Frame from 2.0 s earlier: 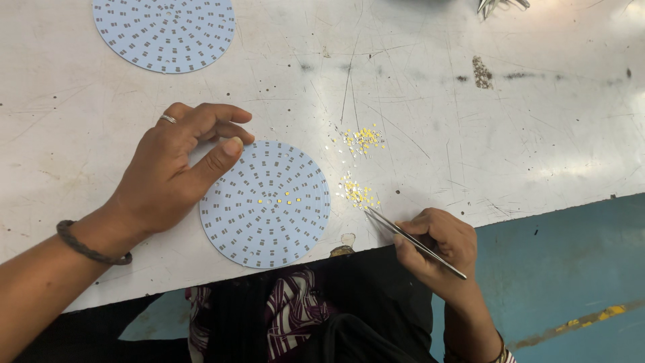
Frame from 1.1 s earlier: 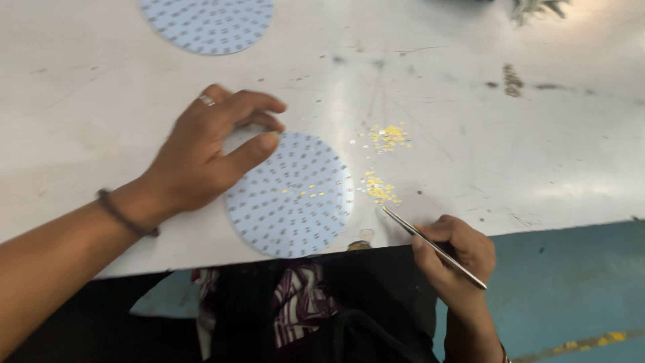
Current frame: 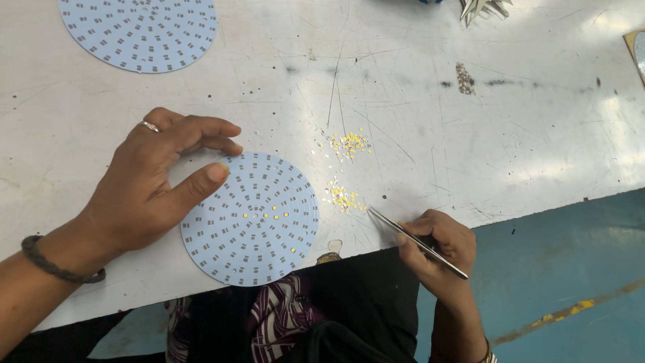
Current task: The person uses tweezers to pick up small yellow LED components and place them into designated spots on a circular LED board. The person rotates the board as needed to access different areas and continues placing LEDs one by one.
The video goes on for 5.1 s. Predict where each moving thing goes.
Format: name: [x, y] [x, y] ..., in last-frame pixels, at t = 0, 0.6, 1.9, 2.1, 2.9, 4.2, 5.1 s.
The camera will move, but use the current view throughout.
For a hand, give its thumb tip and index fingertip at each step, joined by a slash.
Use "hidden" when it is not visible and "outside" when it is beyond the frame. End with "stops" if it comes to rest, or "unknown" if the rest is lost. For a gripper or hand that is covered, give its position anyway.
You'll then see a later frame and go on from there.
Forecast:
metal tweezers: [418, 243] [409, 247] [415, 223] [415, 223] [379, 237] [389, 234] [380, 213]
small yellow LED chip: hidden [358, 210] [301, 234] stops
left hand: [228, 177]/[234, 135] [229, 181]/[233, 142] [229, 187]/[233, 145] [229, 185]/[233, 143] [229, 190]/[233, 148] stops
right hand: [399, 232]/[410, 232] [389, 234]/[397, 231] [395, 223]/[401, 219] [394, 222]/[398, 219] [361, 241]/[364, 236] [368, 233]/[374, 226] [363, 222]/[365, 217]

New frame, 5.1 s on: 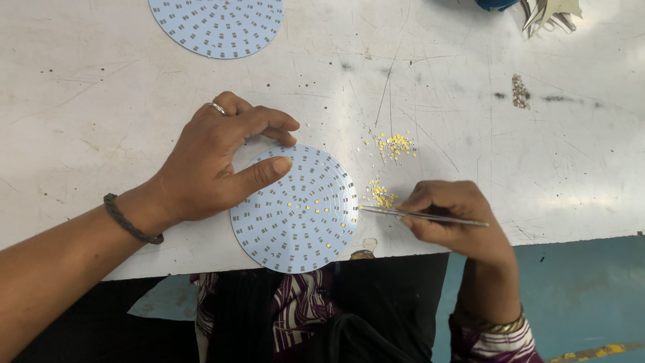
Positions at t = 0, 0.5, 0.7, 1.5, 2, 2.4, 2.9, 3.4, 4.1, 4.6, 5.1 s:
metal tweezers: [424, 216] [418, 215] [437, 200] [428, 204] [415, 222] [410, 222] [446, 203] [438, 204] [435, 206] stops
right hand: [406, 222]/[408, 217] [399, 223]/[403, 216] [415, 203]/[421, 202] [408, 205]/[411, 203] [395, 227]/[399, 223] [389, 229]/[392, 221] [427, 203]/[429, 202] [418, 204]/[420, 199] [414, 207]/[415, 202] stops

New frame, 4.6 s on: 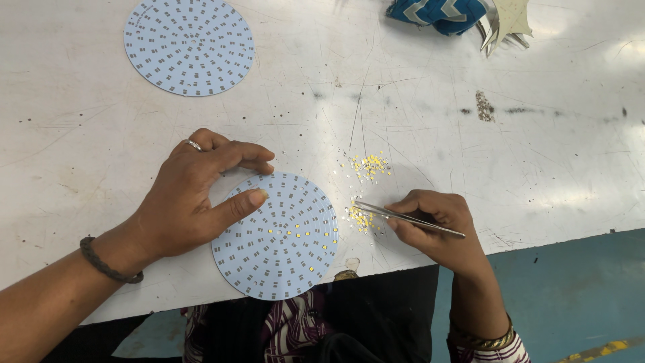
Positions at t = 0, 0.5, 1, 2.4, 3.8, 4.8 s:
metal tweezers: [410, 219] [408, 221] [373, 261] [410, 253] [426, 261] [426, 261]
left hand: [267, 203]/[269, 160] [266, 205]/[268, 160] [268, 207]/[268, 165] [237, 227]/[238, 185] [200, 145]/[202, 136] [220, 179]/[226, 161]
right hand: [390, 222]/[393, 216] [390, 224]/[393, 218] [350, 261]/[357, 253] [390, 249]/[397, 246] [406, 251]/[414, 248] [407, 248]/[416, 246]

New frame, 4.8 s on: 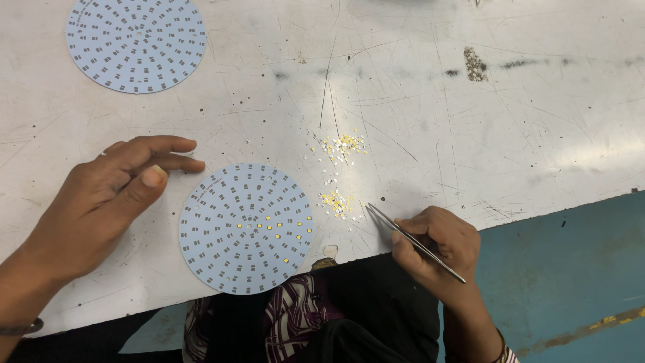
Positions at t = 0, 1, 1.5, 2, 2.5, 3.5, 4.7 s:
metal tweezers: [416, 243] [323, 290] [382, 265] [416, 238] [415, 237] [374, 238] [402, 214]
round pale blue LED board: [246, 229] [255, 239] [255, 234] stops
left hand: [168, 172]/[188, 152] [193, 203]/[211, 170] [198, 200]/[214, 166] [205, 197]/[218, 164] [202, 197]/[215, 163] [208, 205]/[225, 165] [209, 200]/[224, 165]
right hand: [395, 229]/[404, 226] [302, 276]/[314, 273] [357, 250]/[368, 247] [396, 228]/[406, 224] [395, 226]/[406, 224] [354, 246]/[355, 236] [382, 211]/[385, 205]

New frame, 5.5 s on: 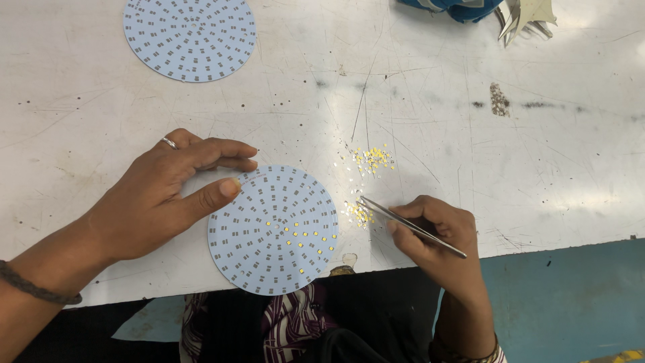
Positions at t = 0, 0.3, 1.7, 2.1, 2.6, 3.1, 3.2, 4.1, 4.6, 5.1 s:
metal tweezers: [412, 227] [411, 227] [409, 258] [428, 232] [423, 237] [425, 251] [403, 277] [334, 281] [407, 259] [432, 242]
round pale blue LED board: [272, 230] [271, 230] [270, 232] [280, 228] [279, 227] [279, 232] [275, 233] [271, 235] [278, 229] [289, 226]
left hand: [239, 191]/[249, 161] [239, 193]/[248, 161] [236, 196]/[246, 162] [233, 186]/[244, 158] [230, 184]/[242, 156] [234, 188]/[245, 159] [233, 188]/[242, 158] [227, 199]/[234, 167] [223, 194]/[233, 163] [229, 190]/[234, 161]
right hand: [394, 222]/[396, 216] [390, 222]/[394, 216] [381, 247]/[383, 241] [409, 227]/[412, 223] [401, 231]/[407, 224] [400, 240]/[405, 237] [378, 263]/[385, 260] [313, 265]/[328, 266] [385, 240]/[390, 239] [415, 231]/[424, 227]

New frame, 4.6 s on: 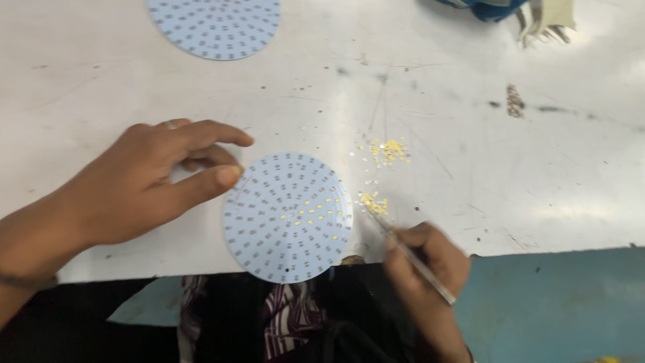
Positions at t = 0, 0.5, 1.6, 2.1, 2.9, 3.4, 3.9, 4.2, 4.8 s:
metal tweezers: [413, 259] [439, 244] [360, 286] [351, 283] [439, 247] [434, 243] [437, 242] [432, 239] [364, 292]
left hand: [237, 177]/[247, 147] [242, 174]/[246, 145] [243, 184]/[249, 151] [246, 186]/[251, 152] [244, 175]/[249, 145] [244, 175]/[247, 145] [243, 175]/[246, 146] [242, 176]/[246, 145] [251, 183]/[254, 152]
right hand: [392, 238]/[398, 238] [423, 232]/[432, 228] [339, 269]/[352, 263] [331, 267]/[345, 264] [421, 233]/[431, 231] [416, 230]/[428, 229] [418, 231]/[428, 228] [412, 228]/[423, 221] [347, 274]/[359, 271]

